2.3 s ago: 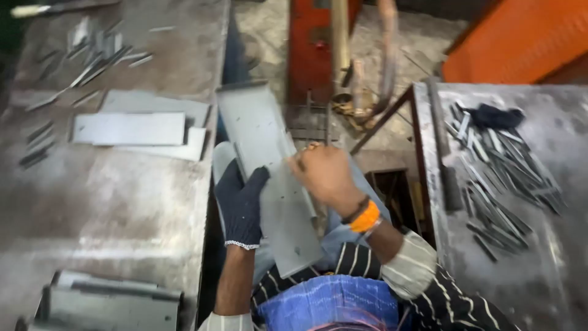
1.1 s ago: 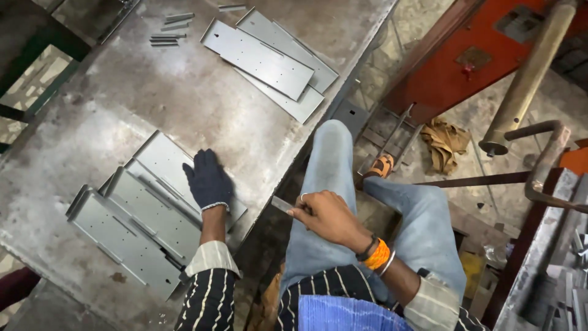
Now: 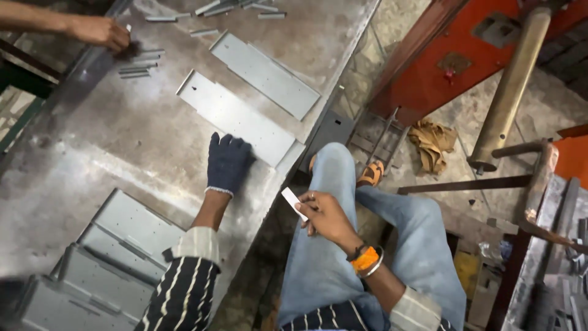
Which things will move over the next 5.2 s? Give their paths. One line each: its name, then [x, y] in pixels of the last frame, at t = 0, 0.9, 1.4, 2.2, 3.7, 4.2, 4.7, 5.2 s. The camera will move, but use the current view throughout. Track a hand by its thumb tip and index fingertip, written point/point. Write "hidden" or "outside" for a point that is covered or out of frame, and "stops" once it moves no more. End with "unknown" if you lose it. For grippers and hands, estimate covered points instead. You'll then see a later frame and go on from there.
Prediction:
grey sheet metal tray: [235, 117] [249, 134] [367, 211] [504, 321] [501, 319] [482, 295] [478, 300] [543, 312]
grey sheet metal tray: [271, 152] [264, 171] stops
small flat metal gauge: [294, 202] [341, 192] [411, 226] [579, 306] [527, 291] [482, 290] [510, 315] outside
narrow metal channel strip: hidden hidden hidden hidden [466, 286] [494, 288] [530, 291] [576, 294]
left hand: [252, 159]/[248, 148] [259, 157]/[250, 104] [353, 173]/[355, 163] [483, 274]/[476, 263] [466, 276]/[464, 262] [456, 280]/[448, 267] [452, 287]/[443, 271] [516, 305]/[500, 266]
right hand: [297, 206]/[297, 207] [345, 198]/[341, 194] [419, 234]/[410, 229] [567, 300]/[586, 305] [527, 297]/[523, 289] [482, 302]/[489, 288] [505, 302]/[542, 291] [564, 322]/[585, 302]

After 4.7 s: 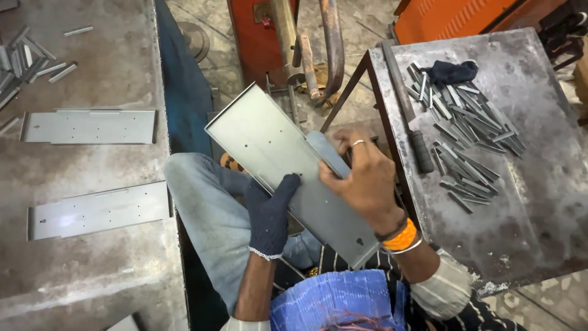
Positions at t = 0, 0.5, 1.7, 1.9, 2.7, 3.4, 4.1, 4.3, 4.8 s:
grey sheet metal tray: [294, 175] [312, 153] [325, 138] [310, 116] [313, 131] [181, 245] [86, 325] stops
grey sheet metal tray: [98, 211] [98, 211] [98, 211] [98, 211] [98, 211] [98, 211] [98, 211] [68, 233] [119, 257]
small flat metal gauge: [333, 168] [356, 153] [364, 135] [361, 124] [357, 144] [267, 203] [189, 253] [187, 254] [191, 257]
narrow metal channel strip: [331, 143] [339, 124] [352, 109] [351, 102] [347, 120] hidden hidden hidden hidden
left hand: [292, 179]/[290, 172] [315, 159]/[302, 141] [321, 125]/[314, 111] [311, 101]/[303, 85] [313, 125]/[307, 108] [167, 246]/[161, 240] [136, 247]/[97, 249] [151, 222]/[115, 219] [187, 257]/[146, 220]
right hand: [325, 163]/[337, 137] [343, 147]/[349, 125] [353, 130]/[359, 115] [356, 130]/[362, 120] [354, 150]/[365, 154] [215, 232]/[235, 227] [199, 255]/[219, 250] [197, 257]/[218, 252] [199, 256]/[216, 256]

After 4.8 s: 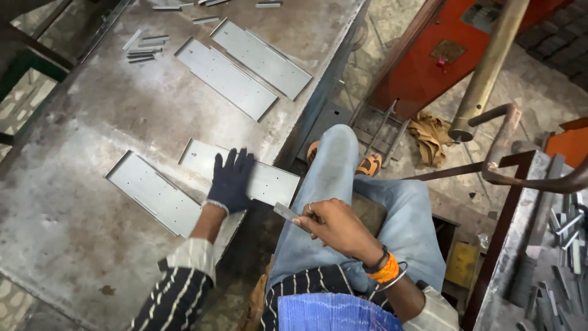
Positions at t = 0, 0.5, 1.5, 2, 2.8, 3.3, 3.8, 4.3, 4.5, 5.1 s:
grey sheet metal tray: [239, 173] [261, 118] [410, 223] [433, 229] [401, 182] [398, 172] [394, 178] [392, 160] [392, 161] [388, 165]
small flat metal gauge: [288, 214] [337, 180] [538, 265] [546, 280] [429, 212] [448, 180] [440, 185] [436, 166] [431, 162] [428, 178]
left hand: [258, 204]/[253, 153] [277, 138]/[249, 106] [449, 200]/[449, 195] [474, 221]/[470, 210] [417, 188]/[412, 177] [430, 182]/[426, 169] [428, 186]/[422, 169] [423, 169]/[415, 153] [421, 176]/[418, 153] [410, 179]/[406, 162]
right hand: [297, 219]/[305, 228] [348, 190]/[340, 187] [525, 266]/[532, 272] [544, 284]/[542, 288] [431, 223]/[437, 212] [444, 189]/[445, 189] [435, 198]/[440, 193] [432, 182]/[439, 175] [430, 174]/[438, 167] [429, 183]/[438, 178]

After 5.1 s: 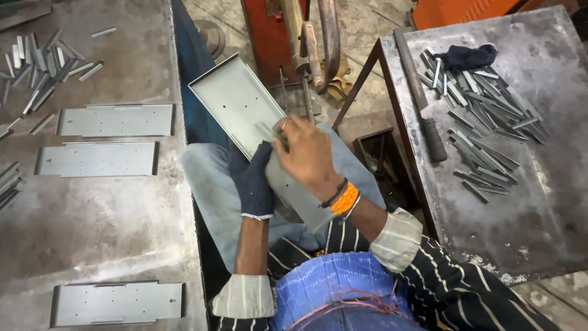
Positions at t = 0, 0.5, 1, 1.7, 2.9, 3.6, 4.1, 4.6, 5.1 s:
grey sheet metal tray: [264, 143] [280, 144] [312, 134] [319, 144] [314, 122] [184, 232] [121, 321] [118, 328] [118, 328]
grey sheet metal tray: [96, 158] [96, 158] [96, 158] [96, 158] [96, 158] [96, 158] [96, 158] [96, 158] [147, 165]
grey sheet metal tray: hidden hidden hidden hidden [102, 161] [102, 161] [102, 161] [104, 162] [146, 161]
small flat metal gauge: [274, 136] [317, 140] [351, 121] [352, 119] [356, 137] [233, 203] [159, 242] [201, 207] [210, 196]
narrow metal channel strip: [265, 129] [302, 119] [341, 97] [344, 100] [346, 108] hidden hidden hidden hidden
left hand: [265, 146]/[256, 135] [279, 150]/[272, 141] [303, 128]/[296, 112] [311, 129]/[309, 115] [306, 99]/[301, 83] [164, 232]/[160, 229] [119, 289]/[88, 307] [178, 174]/[158, 166] [152, 158]/[152, 138]
right hand: [278, 139]/[280, 131] [307, 132]/[321, 137] [339, 116]/[346, 102] [341, 121]/[352, 123] [349, 135]/[360, 136] [197, 215]/[216, 211] [164, 245]/[178, 241] [200, 207]/[211, 210] [209, 197]/[219, 200]

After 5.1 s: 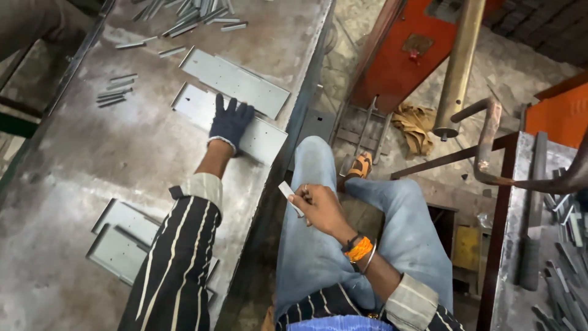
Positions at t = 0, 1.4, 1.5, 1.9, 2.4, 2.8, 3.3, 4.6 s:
grey sheet metal tray: [234, 129] [215, 165] stops
grey sheet metal tray: [228, 121] [317, 186] [338, 200] [387, 215] [392, 213] [393, 214] [412, 215] [416, 202]
small flat metal gauge: [290, 197] [422, 217] [444, 226] [535, 260] [535, 249] [536, 240] [536, 226] [482, 224]
narrow metal channel strip: hidden hidden hidden hidden hidden hidden [570, 231] [482, 195]
left hand: [239, 124]/[251, 107] [308, 158]/[313, 156] [338, 171]/[339, 167] [407, 194]/[406, 184] [420, 196]/[414, 186] [421, 196]/[414, 187] [435, 202]/[431, 192] [438, 213]/[429, 198]
right hand: [290, 197]/[295, 205] [424, 219]/[416, 219] [446, 228]/[441, 223] [519, 252]/[532, 260] [542, 254]/[555, 256] [546, 259]/[554, 259] [549, 223]/[542, 232] [473, 219]/[488, 207]

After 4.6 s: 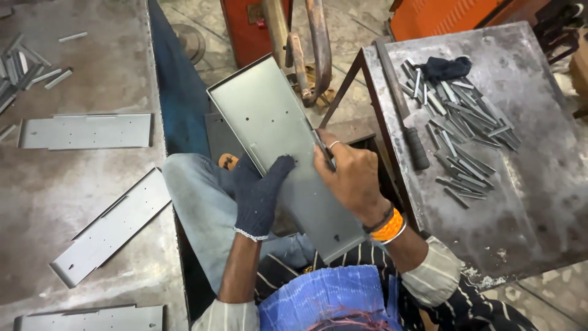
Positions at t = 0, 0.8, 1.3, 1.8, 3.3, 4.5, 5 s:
grey sheet metal tray: [112, 227] [112, 227] [112, 227] [112, 227] [112, 227] [94, 200] [280, 175]
grey sheet metal tray: [287, 158] [316, 153] [306, 143] [292, 108] outside outside hidden
small flat metal gauge: [323, 150] [345, 138] [343, 134] [336, 124] [167, 270] [219, 183] [326, 148]
narrow metal channel strip: [311, 127] [335, 116] [331, 109] [327, 105] hidden hidden hidden
left hand: [288, 160]/[282, 151] [309, 145]/[299, 129] [304, 132]/[296, 118] [288, 93]/[282, 77] outside [134, 211]/[72, 185] [269, 155]/[270, 146]
right hand: [315, 150]/[320, 134] [332, 134]/[342, 133] [333, 129]/[348, 141] [333, 132]/[341, 130] [176, 273]/[190, 263] [222, 187]/[222, 187] [327, 154]/[325, 149]

